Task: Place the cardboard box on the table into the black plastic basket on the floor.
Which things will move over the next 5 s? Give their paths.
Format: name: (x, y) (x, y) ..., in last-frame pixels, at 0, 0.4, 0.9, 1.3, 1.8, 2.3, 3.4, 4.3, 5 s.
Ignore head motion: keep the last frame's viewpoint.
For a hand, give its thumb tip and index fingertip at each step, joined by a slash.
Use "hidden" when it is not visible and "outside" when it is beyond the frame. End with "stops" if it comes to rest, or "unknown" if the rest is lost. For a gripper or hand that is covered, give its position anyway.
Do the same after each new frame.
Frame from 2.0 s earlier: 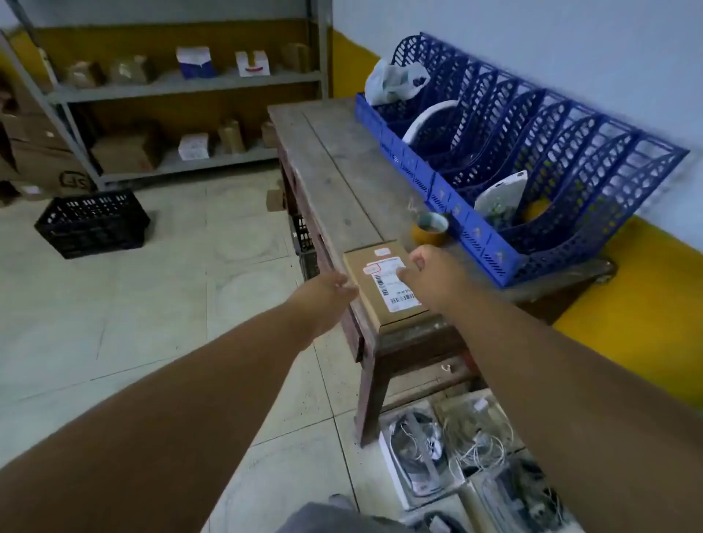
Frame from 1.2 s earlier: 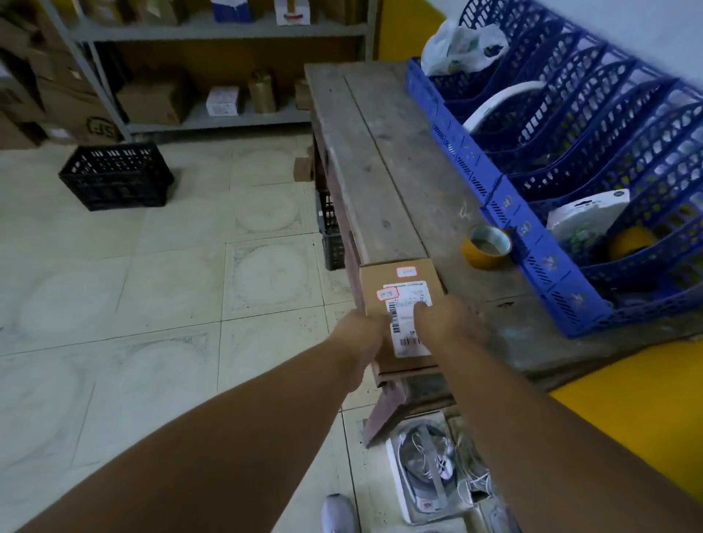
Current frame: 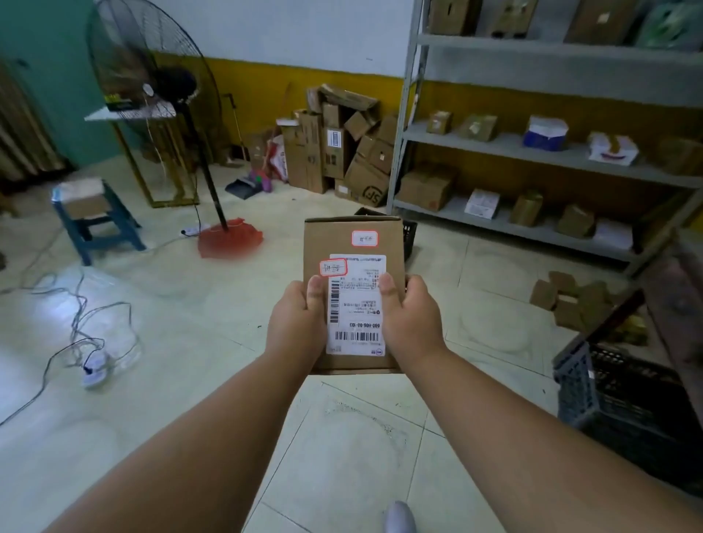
flat cardboard box with white label and two red-edged stickers: (354, 295) (369, 199) (341, 161) (325, 112) (353, 110) (377, 112) (372, 213) (362, 243) (361, 243)
left hand: (314, 273)/(319, 297) (342, 184)/(342, 204) (323, 151)/(322, 166) (313, 105)/(313, 118) (345, 102)/(344, 113) (370, 107)/(369, 118) (366, 211)/(366, 214) (359, 246)/(357, 242) (361, 246)/(360, 244)
right hand: (384, 272)/(387, 287) (390, 185)/(389, 201) (356, 153)/(356, 166) (340, 106)/(342, 119) (365, 108)/(365, 116) (388, 110)/(388, 118) (376, 215)/(381, 217) (367, 247)/(372, 249) (363, 248)/(366, 245)

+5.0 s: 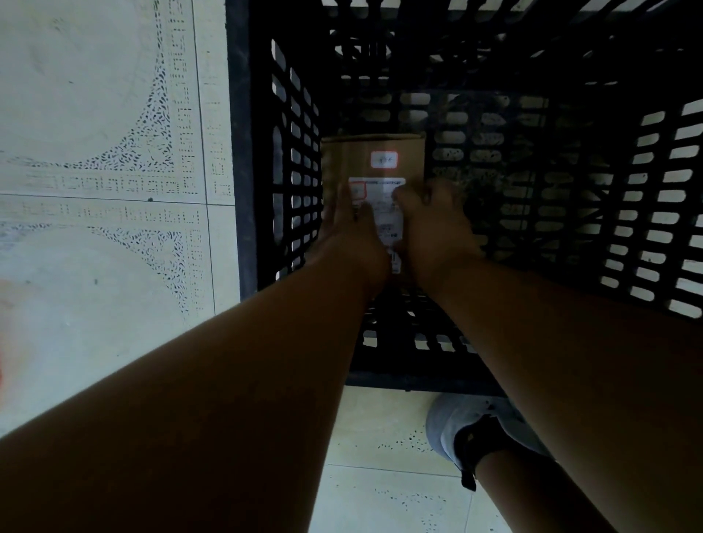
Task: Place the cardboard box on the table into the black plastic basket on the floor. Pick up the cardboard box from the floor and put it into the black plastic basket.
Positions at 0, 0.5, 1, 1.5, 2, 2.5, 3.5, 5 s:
flat cardboard box with white label and two red-edged stickers: (373, 209) (369, 210) (384, 213) (407, 247) hidden hidden hidden hidden
left hand: (383, 240)/(362, 192) (367, 280)/(389, 225) (380, 185)/(378, 125) (415, 172)/(419, 109) unknown
right hand: (395, 239)/(396, 188) (399, 251)/(396, 209) (407, 243)/(404, 235) (422, 225)/(437, 150) unknown

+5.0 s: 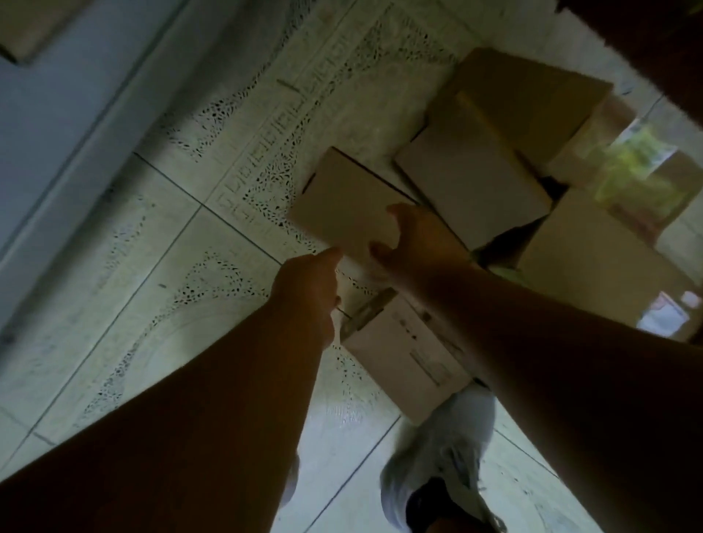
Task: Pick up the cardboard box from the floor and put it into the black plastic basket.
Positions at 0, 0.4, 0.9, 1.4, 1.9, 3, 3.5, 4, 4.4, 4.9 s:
left hand: (338, 258)/(333, 269) (335, 206)/(329, 219) unknown
right hand: (369, 240)/(388, 201) (360, 179)/(386, 173) unknown

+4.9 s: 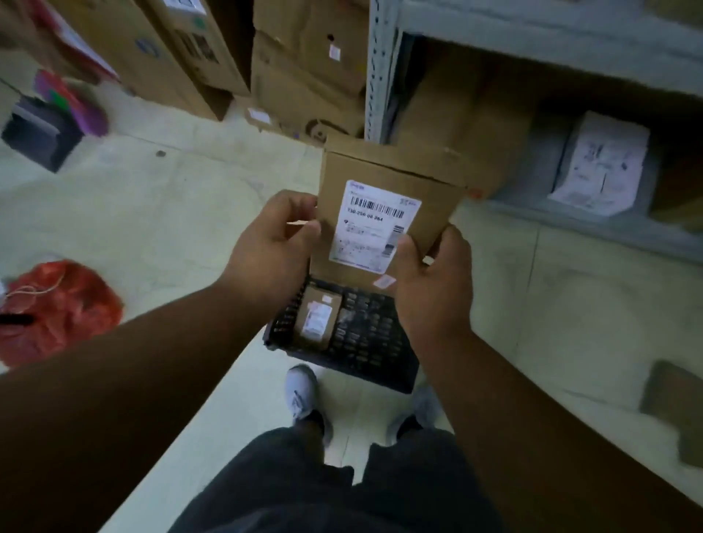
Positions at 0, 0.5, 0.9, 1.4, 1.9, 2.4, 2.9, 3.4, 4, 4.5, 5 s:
flat cardboard box with white label and one corner sticker: (380, 218) (365, 319) (357, 329) stops
left hand: (310, 221)/(322, 212) (349, 311)/(353, 308) (346, 328)/(346, 320) (330, 327)/(329, 316) (342, 309)/(349, 295) (376, 347)/(408, 327) unknown
right hand: (405, 230)/(417, 226) (370, 322)/(375, 320) (361, 326)/(370, 323) (355, 338)/(364, 326) (356, 316)/(364, 308) (420, 374)/(462, 357) unknown

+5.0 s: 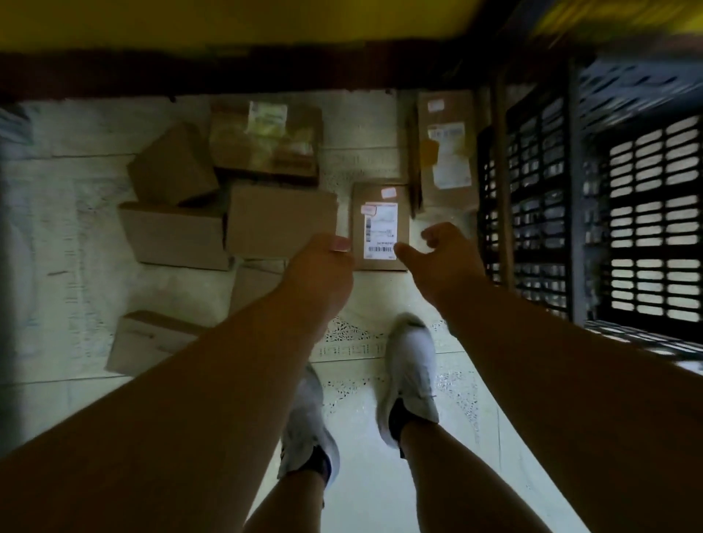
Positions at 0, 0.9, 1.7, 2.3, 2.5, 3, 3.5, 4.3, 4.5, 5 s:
flat cardboard box with white label and two red-edged stickers: (380, 226) (369, 192) hidden hidden hidden hidden hidden hidden hidden outside
left hand: (344, 259)/(350, 245) (355, 201)/(358, 226) unknown
right hand: (394, 245)/(420, 231) (401, 180)/(412, 206) unknown

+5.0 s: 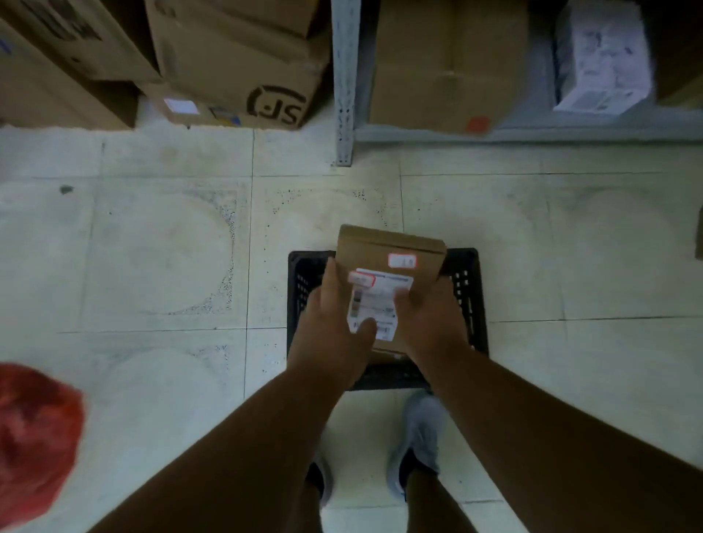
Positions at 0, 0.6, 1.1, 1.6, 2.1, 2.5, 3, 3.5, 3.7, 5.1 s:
flat cardboard box with white label and two red-edged stickers: (384, 291) (347, 325) (335, 326) (335, 324) hidden hidden hidden hidden hidden hidden
left hand: (373, 316)/(348, 265) (347, 338)/(330, 309) (341, 341)/(320, 319) (344, 324)/(347, 307) unknown
right hand: (393, 281)/(412, 283) (359, 320)/(364, 321) (341, 328)/(349, 325) (354, 307)/(362, 297) outside unknown

